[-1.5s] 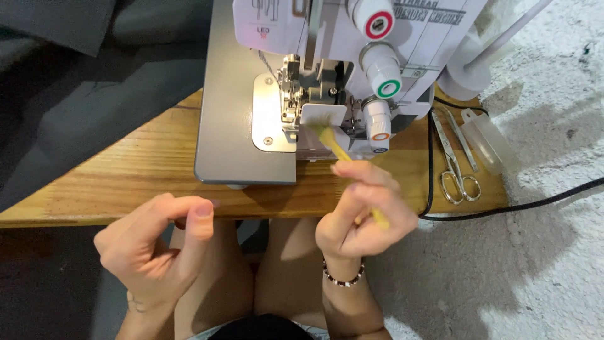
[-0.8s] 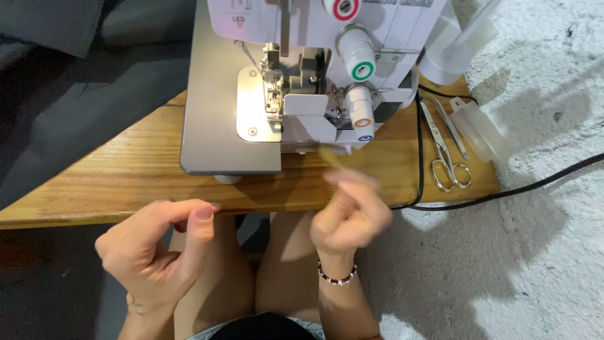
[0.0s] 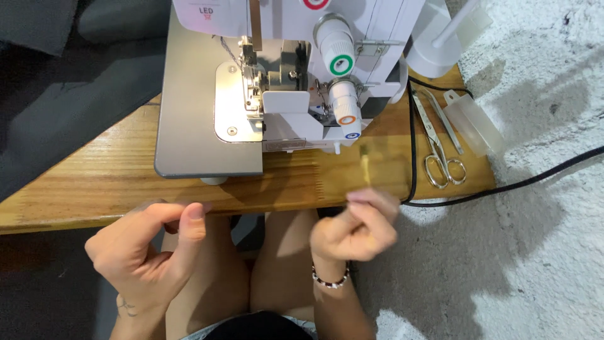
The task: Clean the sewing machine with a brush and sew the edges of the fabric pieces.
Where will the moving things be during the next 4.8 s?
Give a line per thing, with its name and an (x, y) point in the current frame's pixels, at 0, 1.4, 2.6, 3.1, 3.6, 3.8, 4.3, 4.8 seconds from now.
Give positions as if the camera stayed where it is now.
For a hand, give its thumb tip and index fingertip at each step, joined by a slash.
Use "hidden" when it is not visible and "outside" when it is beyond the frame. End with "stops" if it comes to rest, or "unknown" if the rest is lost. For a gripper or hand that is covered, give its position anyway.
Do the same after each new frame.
small yellow brush: (367, 179) (357, 177) (277, 185) (303, 182) (412, 189) (418, 195) (450, 248) (492, 275)
left hand: (194, 202)/(193, 220) (205, 209)/(206, 223) (216, 213)/(217, 222) (221, 215)/(222, 223) (228, 217)/(231, 231) (256, 220)/(251, 239) (380, 232)/(380, 221) (443, 241)/(448, 241)
right hand: (369, 201)/(358, 208) (378, 187)/(375, 190) (288, 221)/(273, 223) (317, 209)/(309, 218) (440, 199)/(443, 193) (453, 203)/(443, 199) (490, 272)/(487, 265) (534, 297)/(530, 291)

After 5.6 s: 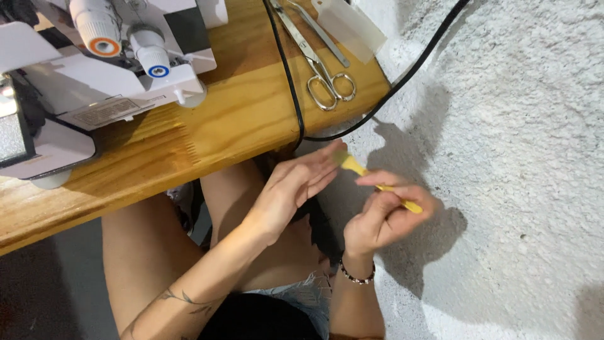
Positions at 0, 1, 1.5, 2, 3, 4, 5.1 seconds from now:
small yellow brush: (377, 181) (447, 185) (479, 189) (417, 177) (350, 184) (336, 162) (168, 101)
left hand: (319, 166)/(339, 145) (300, 194)/(321, 179) (299, 193)/(319, 180) (303, 199)/(323, 184) (341, 232)/(340, 167) (300, 175)/(320, 139) (154, 261)/(165, 249)
right hand: (396, 193)/(395, 189) (403, 172)/(404, 158) (383, 196)/(395, 170) (404, 168)/(388, 159) (378, 162)/(379, 179) (404, 169)/(380, 172) (324, 154)/(333, 150)

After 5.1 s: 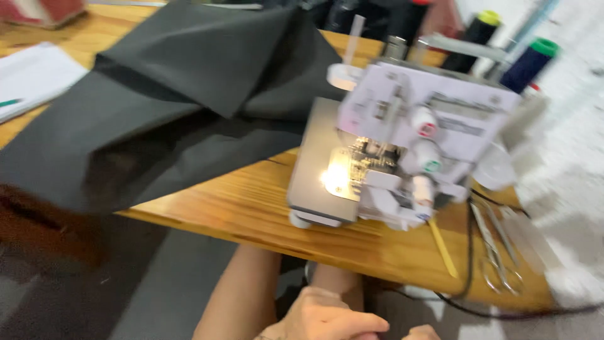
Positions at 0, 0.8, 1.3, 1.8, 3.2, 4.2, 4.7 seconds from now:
black fabric piece: (179, 109) (130, 156) (110, 240) outside outside outside outside
left hand: (369, 327)/(378, 324) (177, 232)/(191, 217) outside outside outside outside outside
right hand: (433, 316)/(441, 318) (343, 282)/(348, 275) (214, 256)/(229, 236) (146, 309)/(147, 288) outside (81, 316)/(81, 312) (70, 335)/outside

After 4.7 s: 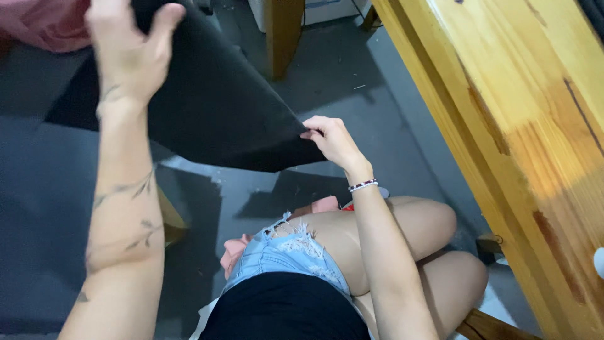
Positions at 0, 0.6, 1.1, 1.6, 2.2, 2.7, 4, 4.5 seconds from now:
black fabric piece: (203, 109) (262, 169) (38, 169) (16, 227) (17, 232) hidden hidden hidden
black fabric piece with pins: outside outside outside outside outside outside (592, 72) (530, 80)
left hand: (183, 10)/outside (259, 167)/(258, 147) (17, 224)/(25, 218) (68, 244)/(87, 249) (195, 134)/(206, 127) outside (527, 4)/(518, 10) outside/(441, 2)
right hand: (311, 133)/(300, 138) (282, 124)/(286, 117) (251, 149)/(246, 145) (240, 178)/(235, 178) (266, 168)/(260, 165) outside/(578, 208) outside outside

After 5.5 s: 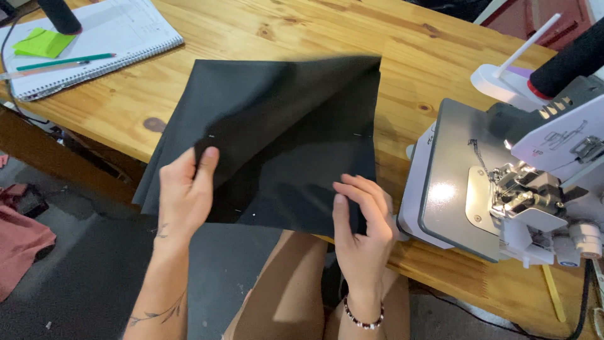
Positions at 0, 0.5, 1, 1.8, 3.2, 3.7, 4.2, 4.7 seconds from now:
black fabric piece with pins: (269, 146) (249, 120) (191, 109) (244, 118) (293, 135) (274, 174) (320, 139) (302, 142)
left hand: (212, 149)/(208, 174) (161, 151)/(179, 148) (78, 135)/(85, 124) (372, 101)/(388, 50) unknown
right hand: (341, 195)/(335, 186) (354, 196)/(383, 169) (381, 205)/(376, 198) (289, 239)/(283, 239) (365, 266)/(352, 228) (372, 260)/(358, 221) (422, 307)/(416, 285) (421, 290)/(429, 274)

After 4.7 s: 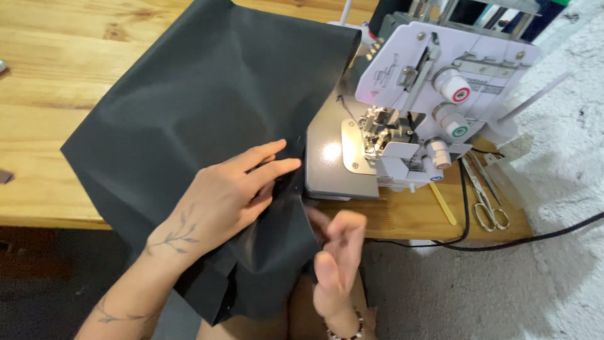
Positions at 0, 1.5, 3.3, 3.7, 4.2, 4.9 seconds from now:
black fabric piece with pins: (212, 142) (189, 167) (182, 137) (85, 160) (141, 170) (179, 131)
left hand: (261, 188)/(293, 163) outside outside (201, 206)/(172, 134) (317, 127)/(317, 85) (328, 201)/(330, 170)
right hand: (316, 252)/(327, 233) (326, 207)/(334, 184) unknown

